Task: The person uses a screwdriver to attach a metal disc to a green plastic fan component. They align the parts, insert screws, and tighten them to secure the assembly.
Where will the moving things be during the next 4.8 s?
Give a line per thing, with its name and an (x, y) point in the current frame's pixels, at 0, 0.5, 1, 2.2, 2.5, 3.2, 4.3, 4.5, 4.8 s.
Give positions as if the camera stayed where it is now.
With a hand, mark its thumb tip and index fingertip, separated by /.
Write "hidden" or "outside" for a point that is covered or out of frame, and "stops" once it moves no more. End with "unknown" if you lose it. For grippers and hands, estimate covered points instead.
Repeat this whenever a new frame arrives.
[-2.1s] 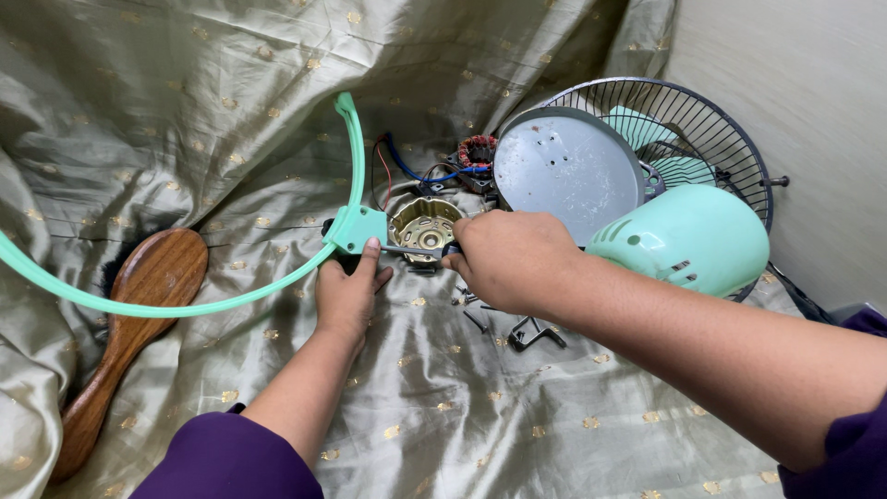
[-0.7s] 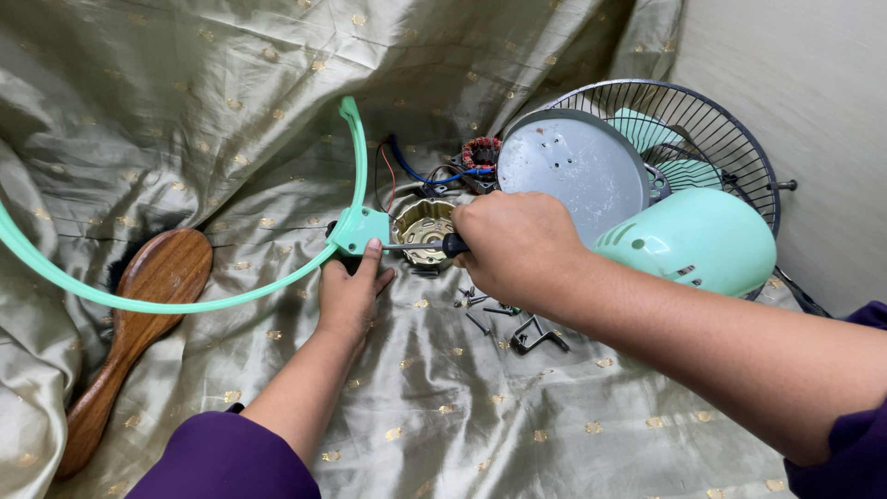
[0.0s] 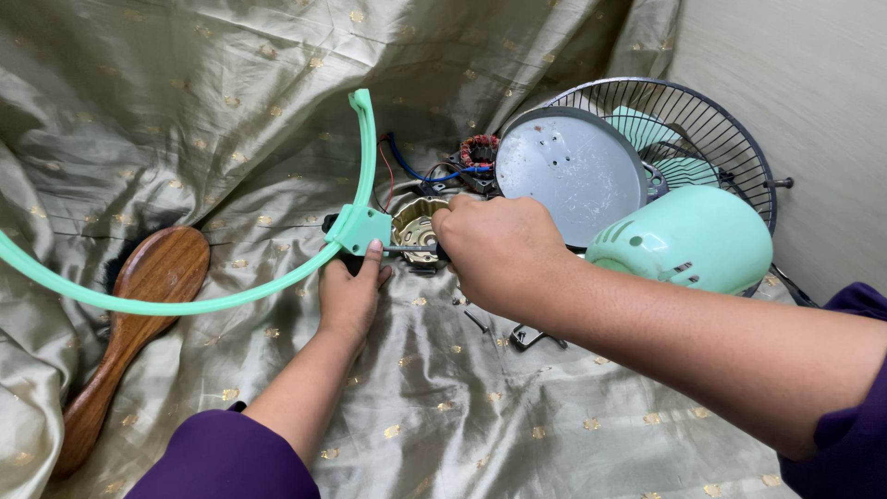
curved green plastic fan bracket: (222, 304) (219, 309) (220, 304) (225, 290) (226, 295) (235, 294) (228, 288) stops
black-handled screwdriver: (438, 249) (438, 252) (438, 248) (480, 273) (455, 274) (440, 264) (447, 239) (438, 237) (437, 238)
left hand: (375, 243)/(370, 249) (367, 238)/(364, 244) (370, 240)/(368, 252) (378, 242)/(377, 241) (373, 237)/(370, 242) (388, 238)/(365, 236) (359, 224)/(363, 229) (375, 233)/(368, 228) (383, 237)/(374, 232)
right hand: (476, 257)/(463, 241) (483, 258)/(456, 225) (448, 267)/(472, 254) (442, 257)/(454, 282) (466, 300)/(438, 263) (478, 280)/(454, 268) (468, 259)/(447, 234) (485, 251)/(443, 238) (488, 255)/(453, 249)

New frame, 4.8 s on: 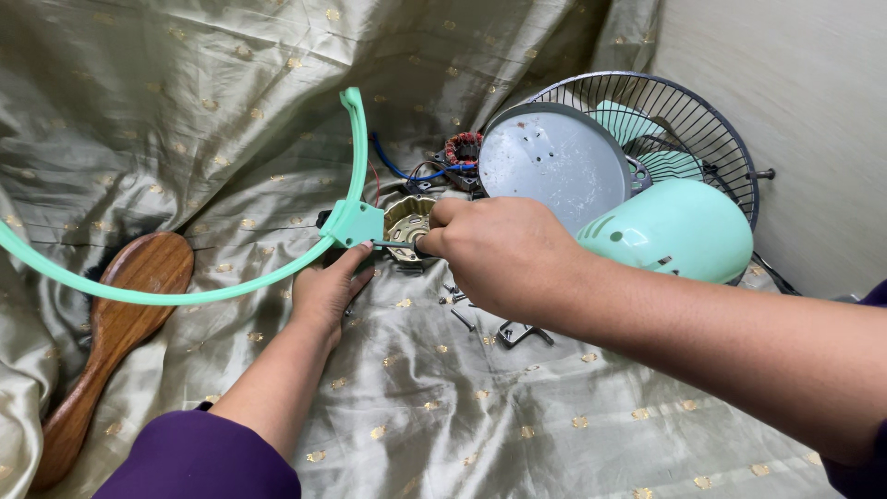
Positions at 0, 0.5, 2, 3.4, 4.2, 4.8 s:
black-handled screwdriver: (417, 245) (415, 246) (427, 237) (452, 244) (404, 252) (450, 265)
left hand: (366, 245)/(358, 241) (348, 230)/(355, 241) (345, 233)/(347, 241) (359, 244)/(341, 238) (367, 247)/(349, 244) (371, 254)/(347, 251)
right hand: (468, 260)/(434, 256) (470, 260)/(438, 256) (430, 250)/(413, 225) (445, 232)/(454, 243) (460, 268)/(438, 253) (441, 262)/(448, 253)

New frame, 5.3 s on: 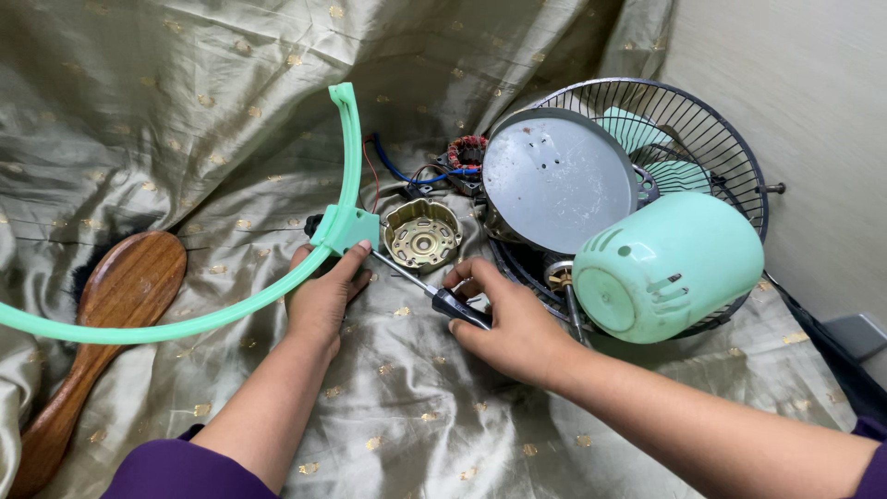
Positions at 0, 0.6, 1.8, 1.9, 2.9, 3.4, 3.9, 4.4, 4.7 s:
curved green plastic fan bracket: (208, 322) (209, 297) (238, 178) (243, 154) (269, 161) (293, 161) (240, 159) (194, 183) (209, 197)
black-handled screwdriver: (443, 301) (455, 302) (446, 335) stops
round grey metal disc: (560, 180) (560, 180) (560, 180) (560, 180) (560, 180) (560, 180) (560, 180) (576, 192) (552, 182)
left hand: (365, 247)/(341, 244) (350, 234)/(352, 239) (374, 235)/(348, 191) (366, 223)/(356, 186) (371, 230)/(330, 214) (381, 250)/(349, 238) (374, 235)/(333, 222) (379, 206)/(377, 198) (382, 197)/(374, 190)
right hand: (459, 329)/(457, 283) (472, 335)/(451, 286) (467, 239)/(463, 168) (453, 211)/(470, 137) (414, 247)/(385, 288) (383, 312)/(380, 307) (446, 236)/(432, 248) (526, 215)/(510, 217) (506, 220)/(507, 209)

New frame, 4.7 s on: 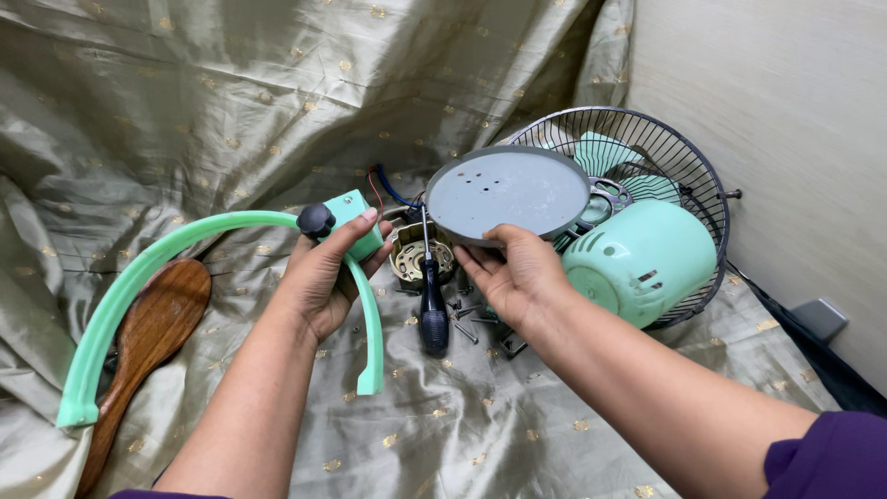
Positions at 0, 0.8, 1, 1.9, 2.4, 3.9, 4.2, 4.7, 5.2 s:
curved green plastic fan bracket: (215, 223) (164, 145) (162, 118) (172, 147) (192, 134) (394, 333) hidden hidden hidden
round grey metal disc: (507, 195) (395, 163) (384, 166) (369, 198) (378, 158) (373, 190) (356, 196) (285, 208) (292, 205)
left hand: (370, 216)/(363, 210) (378, 194)/(317, 153) (376, 208)/(309, 156) (361, 205)/(301, 183) (323, 162)/(275, 145) (312, 198)/(342, 177) unknown
right hand: (485, 231)/(487, 222) (408, 227)/(408, 200) (399, 246)/(400, 207) (387, 277)/(388, 234) (378, 266)/(397, 178) (405, 205)/(466, 167) (401, 199)/(412, 190) (369, 196)/(389, 177) (378, 190)/(388, 186)

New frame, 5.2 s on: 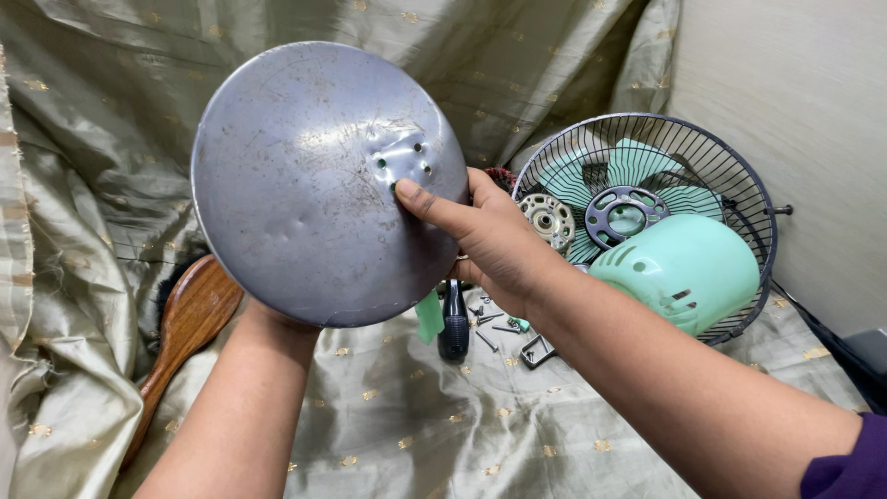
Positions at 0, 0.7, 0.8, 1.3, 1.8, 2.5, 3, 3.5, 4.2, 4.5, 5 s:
round grey metal disc: (328, 184) (309, 195) (310, 198) (323, 203) (309, 185) (320, 167) (318, 176) (306, 179) (310, 183) (289, 200) (278, 207)
right hand: (407, 183)/(418, 181) (391, 183)/(405, 169) (395, 181)/(404, 168) (413, 166)/(403, 157) (412, 169)/(415, 171) (419, 159)/(423, 157) (425, 162)/(412, 162) (416, 161)/(410, 161) (415, 169)/(409, 175) (395, 173)/(393, 173) (384, 171)/(392, 171)

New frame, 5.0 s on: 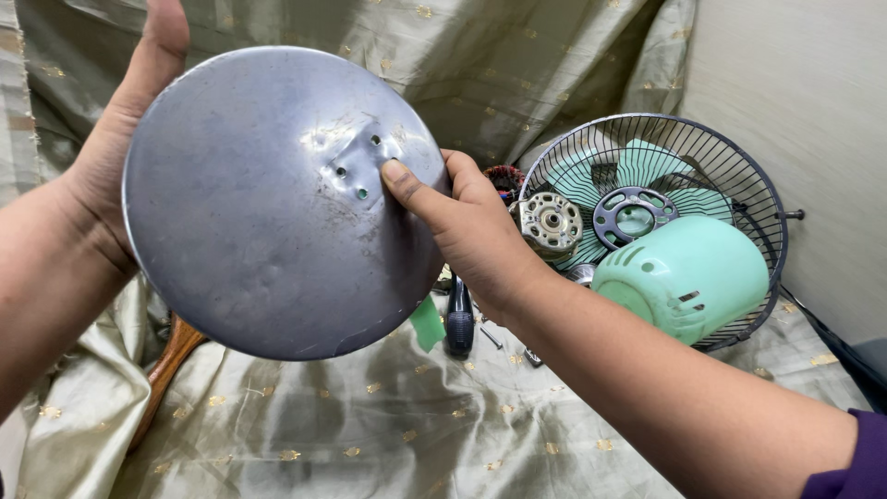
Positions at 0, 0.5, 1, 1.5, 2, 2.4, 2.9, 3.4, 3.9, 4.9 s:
curved green plastic fan bracket: (427, 324) (473, 276) (475, 274) (476, 268) (480, 256) (247, 144) (272, 146) (268, 132) (352, 127) (245, 87)
round grey metal disc: (286, 202) (310, 197) (303, 207) (301, 203) (306, 224) (364, 234) (423, 216) (423, 220) (498, 207) (494, 145)
left hand: (156, 3)/(303, 99) (127, 7)/(331, 77) (148, 65)/(335, 93) (134, 99)/(369, 112) (152, 105)/(384, 133) (236, 115)/(309, 103) (348, 159)/(343, 111) (343, 145)/(336, 108) (414, 156)/(419, 140) (361, 157)/(294, 121)
right hand: (394, 166)/(401, 166) (418, 156)/(415, 156) (411, 154)/(408, 155) (407, 151)/(399, 157) (395, 161)/(395, 134) (412, 171)/(411, 112) (447, 155)/(476, 139) (433, 283)/(441, 113) (516, 157)/(445, 169) (572, 127)/(542, 144)

